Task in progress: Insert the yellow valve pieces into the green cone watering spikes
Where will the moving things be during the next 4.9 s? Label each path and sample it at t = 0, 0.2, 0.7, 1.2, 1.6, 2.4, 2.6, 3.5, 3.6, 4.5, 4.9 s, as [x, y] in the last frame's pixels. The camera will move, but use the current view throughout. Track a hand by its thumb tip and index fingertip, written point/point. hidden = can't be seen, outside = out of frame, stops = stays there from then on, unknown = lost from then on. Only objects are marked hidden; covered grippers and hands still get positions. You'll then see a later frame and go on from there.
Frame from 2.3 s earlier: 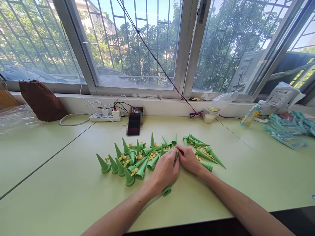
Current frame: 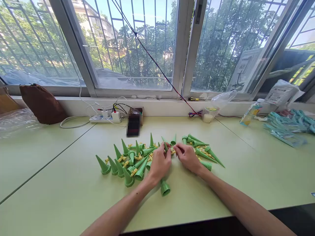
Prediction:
left hand: [170, 149]/[171, 148] [170, 149]/[171, 148] [171, 149]/[172, 149] [171, 149]/[172, 149] [171, 149]/[172, 148] [171, 148]/[172, 148] [171, 148]/[171, 148] [173, 149]/[173, 149] [172, 148]/[172, 148] [177, 152]/[175, 148] [174, 152]/[174, 147]

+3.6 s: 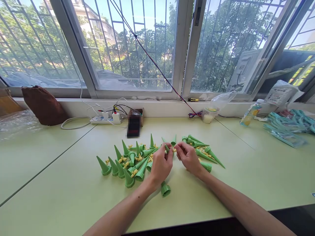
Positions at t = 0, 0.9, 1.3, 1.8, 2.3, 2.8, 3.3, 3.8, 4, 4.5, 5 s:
left hand: [172, 149]/[172, 148] [177, 152]/[175, 148] [174, 152]/[175, 148] [174, 151]/[175, 152] [174, 150]/[175, 152] [174, 150]/[175, 153] [172, 149]/[174, 152] [173, 150]/[175, 151] [173, 149]/[175, 151] [174, 151]/[176, 152] [174, 152]/[177, 154]

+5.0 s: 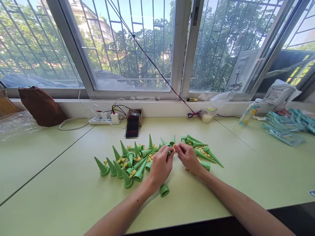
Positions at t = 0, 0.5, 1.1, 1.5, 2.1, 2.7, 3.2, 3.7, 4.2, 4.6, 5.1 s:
green cone watering spike: [169, 153] [169, 152] [169, 152] [170, 153] [171, 156] [169, 152] [169, 152] [169, 154] [170, 154] [171, 152] [166, 143]
small yellow valve piece: hidden hidden hidden hidden hidden hidden hidden hidden hidden [176, 149] [170, 135]
left hand: [173, 152]/[175, 154] [173, 151]/[175, 153] [173, 152]/[175, 154] [174, 153]/[175, 156] [174, 154]/[177, 157] [173, 152]/[175, 155] [173, 152]/[174, 155] [174, 153]/[174, 157] [174, 153]/[175, 156] [177, 154]/[177, 151] [167, 144]/[169, 141]
right hand: [175, 146]/[179, 154] [175, 147]/[176, 153] [175, 147]/[178, 156] [175, 147]/[180, 157] [175, 146]/[180, 159] [175, 147]/[180, 158] [175, 147]/[181, 159] [175, 147]/[181, 158] [175, 146]/[181, 158] [178, 144]/[182, 157] [182, 140]/[186, 153]

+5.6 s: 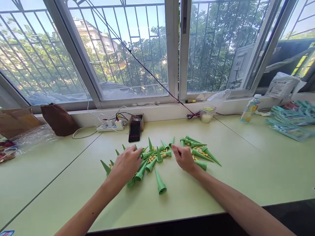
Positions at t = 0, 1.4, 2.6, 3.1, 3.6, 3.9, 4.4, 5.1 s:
green cone watering spike: [139, 151] [138, 162] [138, 162] [138, 162] [138, 162] [138, 162] hidden hidden
green cone watering spike: [160, 182] [160, 182] [162, 175] [148, 181] [152, 178] [151, 176] [152, 177] [153, 178]
green cone watering spike: [141, 172] [141, 172] [143, 172] [143, 171] [143, 172] [144, 171] [147, 164] hidden
green cone watering spike: [151, 165] [151, 165] [150, 175] hidden hidden hidden [147, 172] hidden
left hand: [137, 156]/[140, 156] [143, 171]/[145, 166] [148, 181]/[145, 165] [141, 183]/[141, 172] [135, 179]/[138, 172] [138, 177]/[138, 168] [142, 176]/[142, 161] [137, 184]/[141, 184]
right hand: [172, 146]/[179, 156] [167, 154]/[170, 159] [158, 180]/[155, 176] [154, 193]/[148, 182] [157, 181]/[152, 181] [157, 181]/[151, 181] [157, 181]/[151, 180] [143, 173]/[138, 158]

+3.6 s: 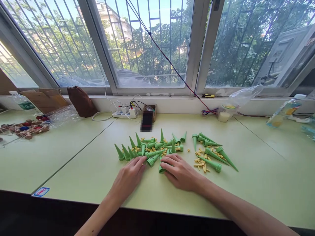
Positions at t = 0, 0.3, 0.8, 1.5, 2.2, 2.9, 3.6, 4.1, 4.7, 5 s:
green cone watering spike: hidden hidden hidden hidden [145, 144] [145, 148] [179, 137] [183, 145] [184, 155] [185, 155]
green cone watering spike: hidden hidden hidden hidden hidden hidden [160, 150] [159, 144] [169, 157] [170, 154]
green cone watering spike: [153, 160] [153, 160] [157, 153] hidden hidden hidden hidden hidden hidden hidden
left hand: [144, 165]/[147, 159] [147, 164]/[148, 156] [151, 164]/[153, 150] [146, 170]/[149, 171] [148, 171]/[153, 169] [149, 171]/[154, 166] [158, 153]/[158, 148] [158, 145]/[157, 143] [171, 157]/[167, 158] [172, 154]/[168, 155]
right hand: [165, 171]/[160, 170] [166, 171]/[160, 170] [166, 171]/[160, 169] [152, 162]/[149, 147] [151, 157]/[146, 149] [160, 149]/[152, 142] [194, 136]/[189, 132] [191, 140]/[186, 137] [184, 139]/[187, 149] [183, 139]/[189, 149]

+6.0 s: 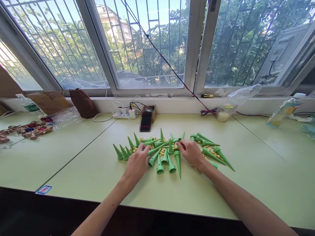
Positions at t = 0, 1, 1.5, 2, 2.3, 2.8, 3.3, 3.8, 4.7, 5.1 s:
green cone watering spike: [155, 150] [166, 147] [166, 144] [167, 144] [166, 144] [167, 145] [163, 145] [162, 146] [165, 144] [165, 144]
small yellow valve piece: hidden [171, 151] [174, 146] stops
left hand: [146, 156]/[151, 152] [162, 155]/[165, 157] [162, 145]/[164, 145] [163, 148]/[166, 146] [165, 148]/[166, 146] [167, 151]/[167, 145] [165, 149]/[165, 143] [163, 150]/[164, 144] [163, 146]/[163, 149] [162, 147]/[163, 146]
right hand: [177, 143]/[182, 151] [172, 151]/[175, 157] [175, 148]/[177, 154] [176, 146]/[176, 152] [175, 146]/[176, 152] [175, 146]/[176, 152] stops

